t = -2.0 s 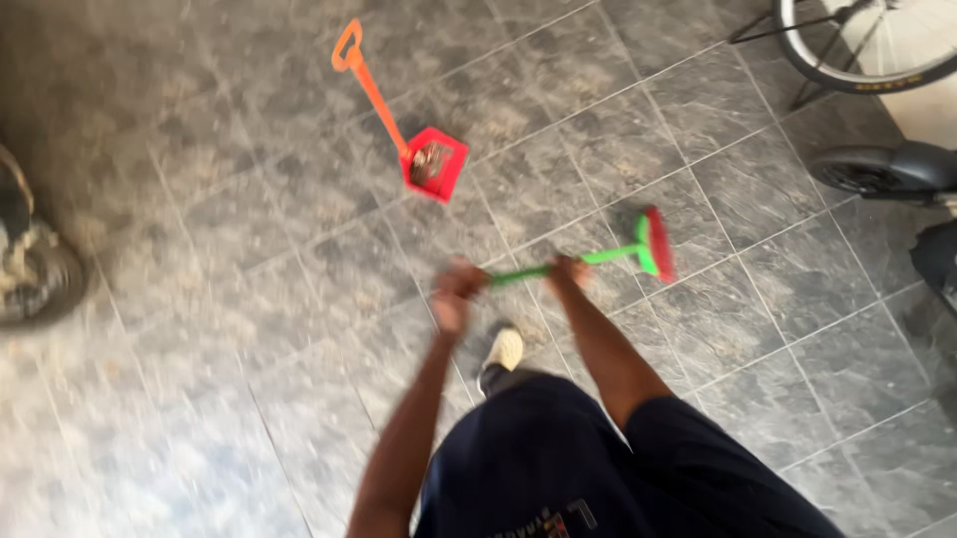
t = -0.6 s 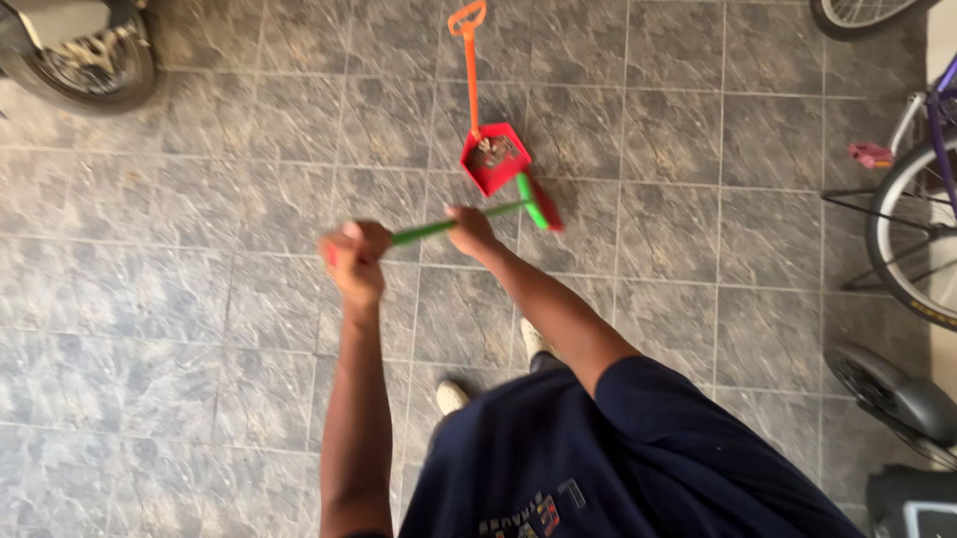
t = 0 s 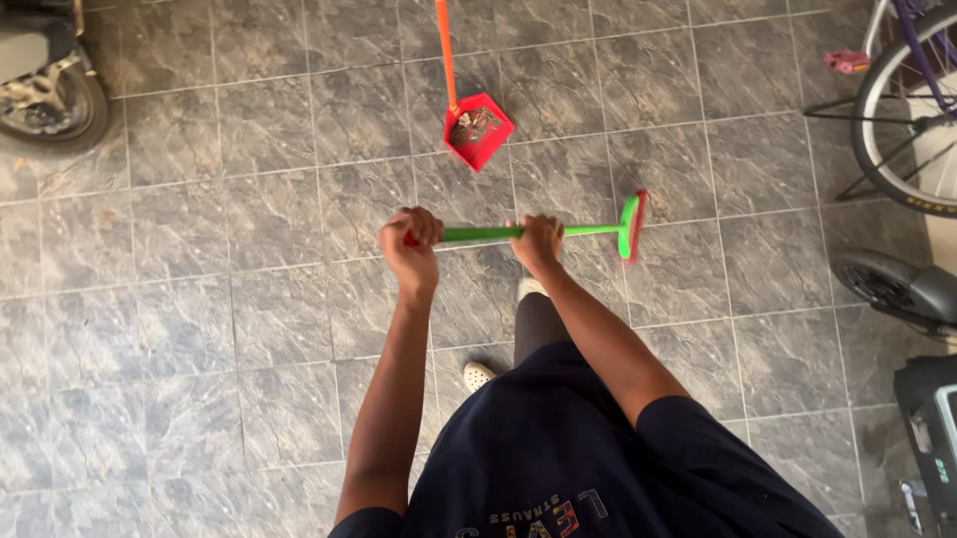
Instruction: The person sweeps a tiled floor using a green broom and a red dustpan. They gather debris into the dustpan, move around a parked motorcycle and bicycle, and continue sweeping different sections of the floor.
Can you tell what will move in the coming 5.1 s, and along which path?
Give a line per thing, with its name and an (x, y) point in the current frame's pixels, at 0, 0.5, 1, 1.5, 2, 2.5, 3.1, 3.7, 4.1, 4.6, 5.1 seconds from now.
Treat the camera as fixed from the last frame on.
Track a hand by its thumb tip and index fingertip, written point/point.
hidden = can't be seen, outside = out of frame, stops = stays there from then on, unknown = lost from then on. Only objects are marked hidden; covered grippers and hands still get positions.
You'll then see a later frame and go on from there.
green broom with red bristles: (531, 232) (462, 195) (410, 117) (430, 138) (314, 7) (369, 125) (270, 33) (308, 181) outside (184, 55) (206, 77)
left hand: (405, 216)/(412, 236) (343, 137)/(344, 174) outside/(242, 38) (340, 54)/(331, 76) outside (283, 59)/(278, 73) outside (259, 95)/(246, 103) outside outside outside
right hand: (507, 222)/(523, 230) (448, 196)/(447, 185) (413, 136)/(416, 131) (442, 151)/(456, 150) (359, 48)/(363, 54) (390, 137)/(406, 141) (324, 69)/(329, 69) (339, 190)/(347, 193) outside (227, 76)/(235, 82) (242, 98)/(255, 103)

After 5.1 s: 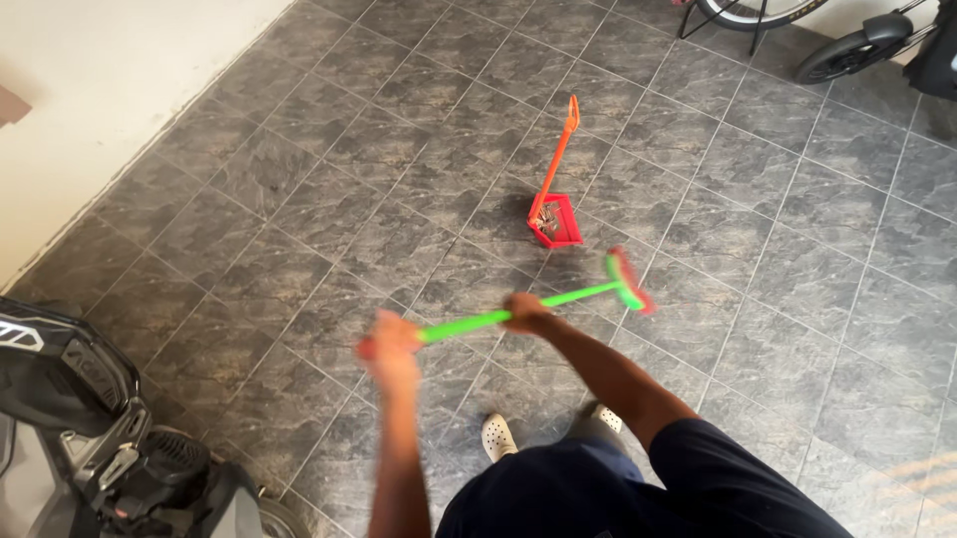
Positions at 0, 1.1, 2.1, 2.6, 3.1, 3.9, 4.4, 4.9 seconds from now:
green broom with red bristles: (511, 314) (671, 333) (688, 331) (753, 305) (751, 248) (720, 192) (600, 167) (619, 172)
left hand: (380, 318)/(397, 336) (592, 352)/(596, 378) (645, 338)/(643, 359) (689, 282)/(686, 302) (721, 206)/(714, 235) (662, 164)/(662, 181) (572, 102)/(574, 131) (550, 139)/(557, 159)
right hand: (499, 321)/(505, 317) (642, 336)/(640, 331) (650, 324)/(654, 327) (723, 295)/(721, 293) (710, 262)/(712, 250) (694, 201)/(696, 185) (571, 190)/(567, 186) (596, 191)/(600, 193)

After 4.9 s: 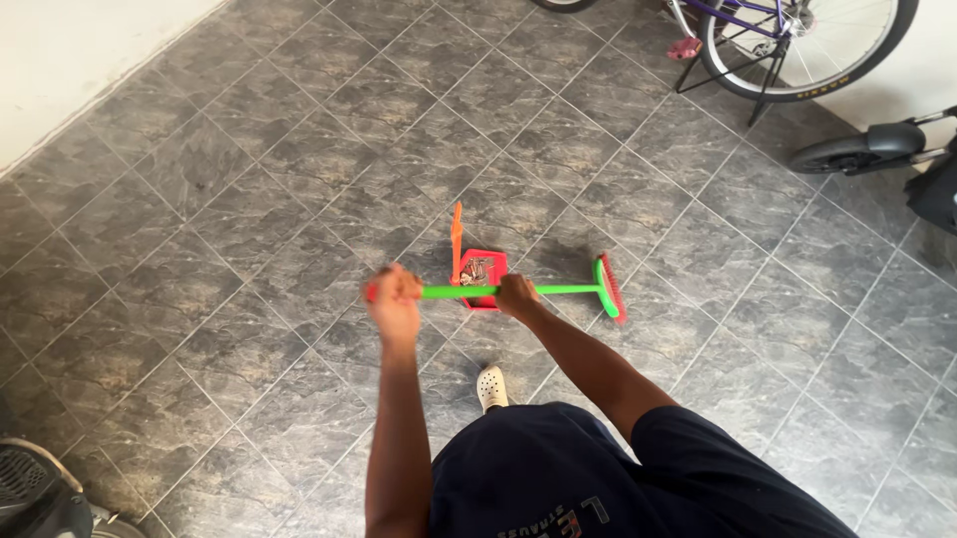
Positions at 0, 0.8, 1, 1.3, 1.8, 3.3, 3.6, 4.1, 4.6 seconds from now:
green broom with red bristles: (501, 290) (514, 264) (600, 282) (665, 291) (544, 256) (699, 264) (771, 204) (734, 180) (806, 119)
left hand: (392, 267)/(394, 293) (403, 216)/(407, 237) (522, 245)/(522, 258) (607, 268)/(595, 288) (466, 233)/(464, 253) (606, 386)/(643, 371) (723, 262)/(739, 276) (765, 177)/(767, 207) (775, 124)/(791, 140)
right hand: (493, 288)/(500, 289) (515, 268)/(518, 266) (593, 284)/(594, 284) (649, 299)/(653, 295) (517, 265)/(508, 253) (642, 277)/(637, 263) (723, 217)/(723, 201) (674, 214)/(657, 204) (740, 140)/(737, 133)

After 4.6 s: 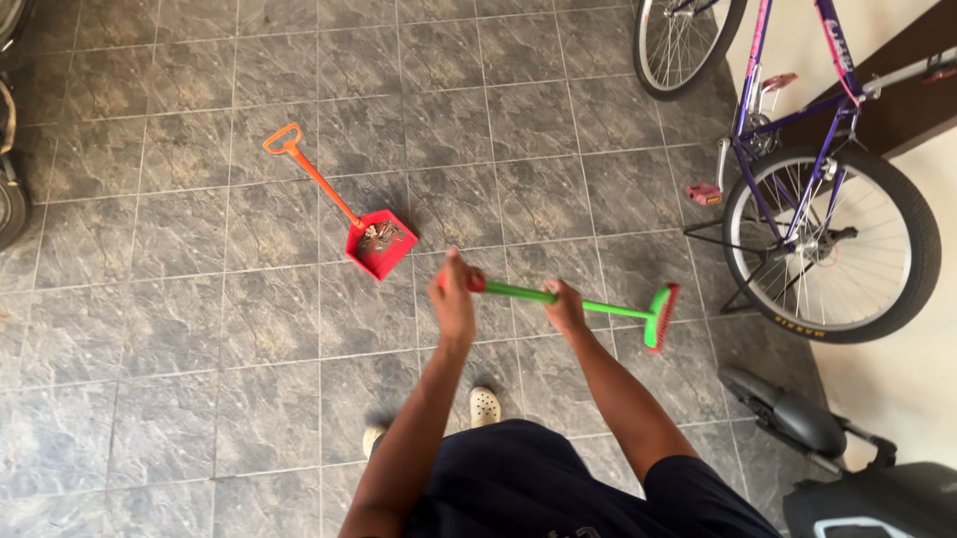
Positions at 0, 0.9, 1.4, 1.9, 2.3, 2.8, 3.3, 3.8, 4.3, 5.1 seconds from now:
green broom with red bristles: (559, 299) (437, 231) (406, 198) (378, 144) (469, 161) (402, 244) (512, 184) (490, 245) (483, 119) (495, 0)
left hand: (452, 256)/(466, 285) (281, 195)/(305, 227) (309, 175)/(310, 204) (213, 111)/(243, 137) (421, 192)/(431, 217) (266, 303)/(305, 303) (477, 261)/(500, 271) (439, 321)/(466, 332) (436, 57)/(451, 72) (449, 19)/(473, 25)
right hand: (539, 283)/(545, 276) (427, 228)/(429, 215) (398, 199)/(405, 195) (384, 162)/(383, 155) (460, 182)/(466, 178) (387, 279)/(399, 274) (492, 207)/(491, 199) (469, 274)/(465, 273) (467, 164)/(480, 166) (470, 37)/(472, 22)

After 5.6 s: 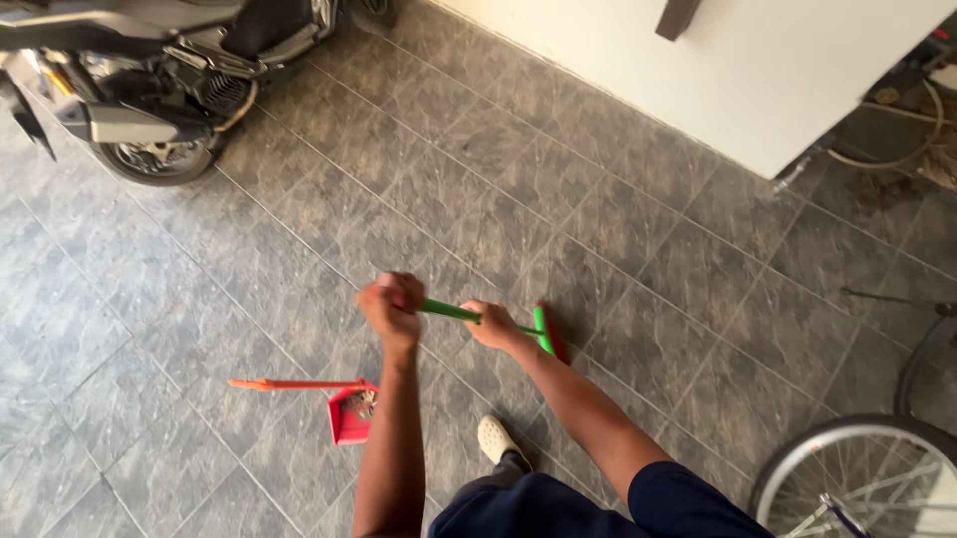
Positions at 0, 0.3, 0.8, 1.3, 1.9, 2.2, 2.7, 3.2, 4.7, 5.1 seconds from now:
green broom with red bristles: (478, 318) (527, 298) (567, 308) (545, 245) (639, 242) (567, 243) (646, 189) (580, 224) (614, 195) (638, 196)
left hand: (378, 285)/(396, 307) (407, 259)/(425, 279) (494, 305)/(503, 325) (456, 241)/(472, 272) (583, 240)/(594, 261) (518, 238)/(534, 272) (549, 192)/(570, 202) (516, 208)/(534, 227) (539, 174)/(555, 197) (587, 178)/(594, 199)
right hand: (465, 319)/(461, 307) (512, 301)/(511, 280) (555, 311)/(545, 303) (517, 260)/(505, 231) (606, 251)/(600, 236) (529, 266)/(523, 265) (617, 192)/(612, 191) (550, 244)/(531, 231) (582, 216)/(568, 210) (611, 209)/(614, 203)

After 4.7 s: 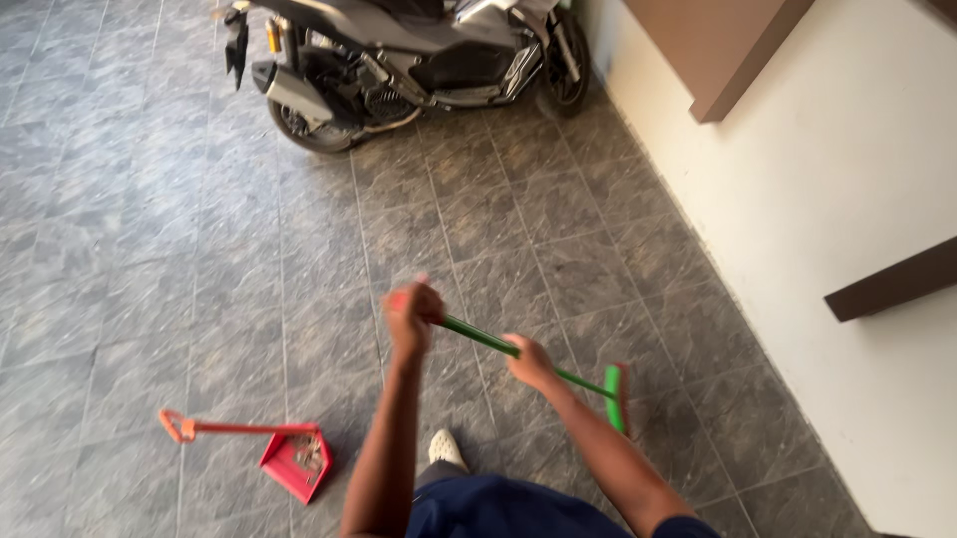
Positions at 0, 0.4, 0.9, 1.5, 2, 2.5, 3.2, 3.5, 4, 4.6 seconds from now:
green broom with red bristles: (519, 353) (582, 373) (441, 270) (606, 338) (540, 283) (641, 301) (579, 262) (651, 276) (656, 310) (532, 226)
left hand: (419, 283)/(422, 311) (529, 320)/(519, 342) (337, 183)/(337, 222) (533, 284)/(527, 304) (473, 224)/(467, 249) (571, 257)/(591, 274) (530, 203)/(516, 230) (604, 217)/(590, 242) (592, 257)/(597, 274) (425, 166)/(439, 193)
right hand: (507, 348)/(503, 334) (568, 365)/(580, 362) (429, 278)/(442, 286) (586, 335)/(610, 322) (523, 287)/(517, 284) (622, 302)/(618, 288) (553, 266)/(551, 270) (632, 275)/(635, 249) (635, 308)/(635, 308) (519, 239)/(519, 219)

